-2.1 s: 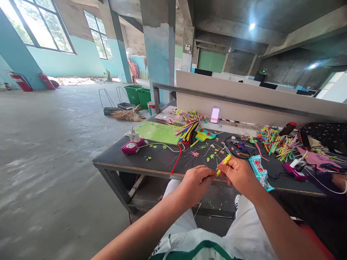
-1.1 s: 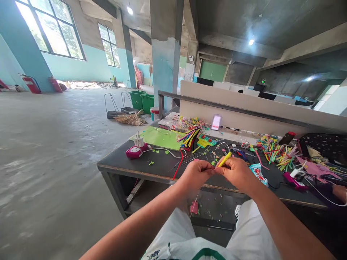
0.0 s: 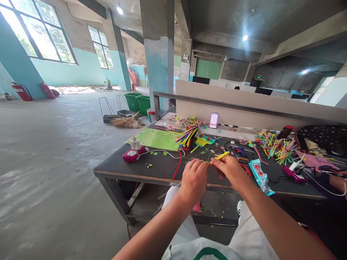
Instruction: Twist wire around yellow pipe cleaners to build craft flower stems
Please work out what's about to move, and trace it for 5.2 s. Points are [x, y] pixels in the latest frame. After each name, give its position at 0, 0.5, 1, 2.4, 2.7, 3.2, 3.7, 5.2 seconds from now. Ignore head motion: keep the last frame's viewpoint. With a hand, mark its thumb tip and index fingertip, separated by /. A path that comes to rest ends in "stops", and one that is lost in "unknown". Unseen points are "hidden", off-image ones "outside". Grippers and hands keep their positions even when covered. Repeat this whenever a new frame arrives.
yellow pipe cleaner stem with thin wire: [218, 158] [219, 161] [216, 163] [214, 174] [213, 173] [214, 175] [218, 177] [219, 175]
left hand: [206, 167]/[211, 165] [213, 170]/[212, 174] [211, 174]/[210, 168] [212, 183]/[212, 183] [208, 184]/[208, 184] [206, 189]/[208, 186] [205, 190]/[209, 190] [208, 187]/[213, 183]
right hand: [211, 159]/[215, 169] [214, 163]/[215, 167] [214, 160]/[217, 168] [213, 172]/[215, 178] [213, 170]/[219, 177] [214, 174]/[217, 180] [217, 177]/[219, 182] [216, 174]/[220, 184]

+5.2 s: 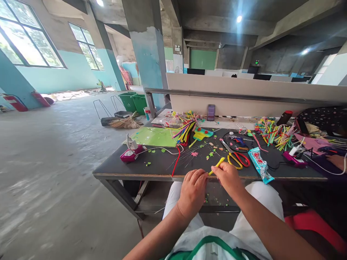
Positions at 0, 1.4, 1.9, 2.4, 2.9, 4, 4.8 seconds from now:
yellow pipe cleaner stem with thin wire: [216, 167] [213, 168] [214, 169] [211, 183] [215, 172] [216, 178] [217, 179]
left hand: [205, 180]/[210, 175] [207, 181]/[206, 180] [205, 181]/[208, 182] [209, 192]/[208, 197] [210, 186]/[206, 189] [206, 187]/[204, 189] [200, 183]/[199, 185]
right hand: [212, 166]/[218, 175] [211, 168]/[214, 176] [211, 170]/[215, 177] [209, 181]/[211, 187] [214, 171]/[217, 177] [214, 177]/[217, 182] [212, 182]/[213, 186]

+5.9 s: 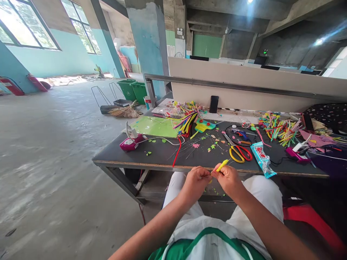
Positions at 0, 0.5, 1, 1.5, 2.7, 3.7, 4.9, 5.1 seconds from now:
yellow pipe cleaner stem with thin wire: [219, 169] [218, 168] [218, 167] [215, 178] [220, 168] [220, 173] stops
left hand: [213, 176]/[210, 182] [210, 179]/[210, 175] [207, 177]/[209, 181] [213, 186]/[211, 189] [206, 181]/[207, 176] [206, 181]/[205, 187] [213, 182]/[213, 185] [214, 179]/[213, 185]

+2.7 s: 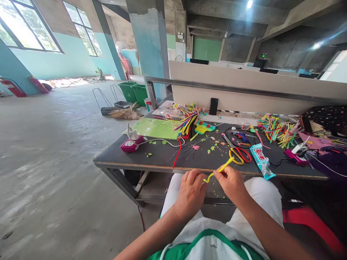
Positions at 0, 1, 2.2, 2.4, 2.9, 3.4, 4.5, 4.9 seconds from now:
left hand: [205, 183]/[206, 178] [206, 182]/[204, 188] [213, 183]/[212, 187] [213, 180]/[212, 186] [212, 177]/[210, 183] [207, 177]/[205, 175] [214, 187]/[211, 185] [209, 183]/[211, 185]
right hand: [215, 171]/[217, 174] [215, 178]/[215, 180] [213, 178]/[212, 180] [214, 176]/[213, 179] stops

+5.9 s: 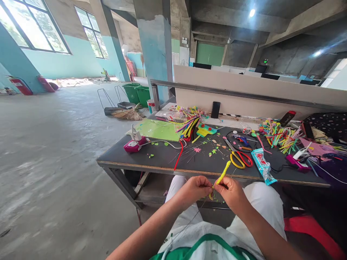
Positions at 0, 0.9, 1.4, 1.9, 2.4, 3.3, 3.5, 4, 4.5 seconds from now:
left hand: [213, 189]/[212, 192] [198, 187]/[204, 184] [213, 185]/[215, 187] [210, 186]/[213, 187] [214, 194]/[212, 196] [211, 188]/[212, 194] [213, 188]/[210, 193] [212, 187]/[211, 191] [209, 189]/[215, 187]

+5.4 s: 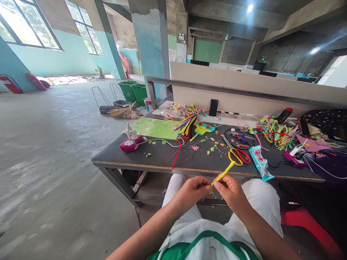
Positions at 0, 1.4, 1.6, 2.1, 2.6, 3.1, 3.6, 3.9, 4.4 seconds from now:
yellow pipe cleaner stem with thin wire: [222, 175] [236, 174] [232, 171] [227, 164] [227, 164] [223, 169] stops
left hand: [213, 189]/[212, 190] [201, 178]/[204, 173] [209, 180]/[213, 179] [210, 178]/[213, 176] [213, 178]/[215, 179] [207, 175]/[210, 179] [212, 182]/[215, 182] [209, 182]/[215, 180] [208, 177]/[212, 173]
right hand: [214, 181]/[214, 185] [227, 180]/[226, 182] [225, 178]/[223, 181] [216, 169]/[215, 170] [216, 169]/[216, 174] [215, 178]/[213, 180] [215, 175]/[215, 179] [218, 172]/[217, 181] [220, 174]/[219, 177]

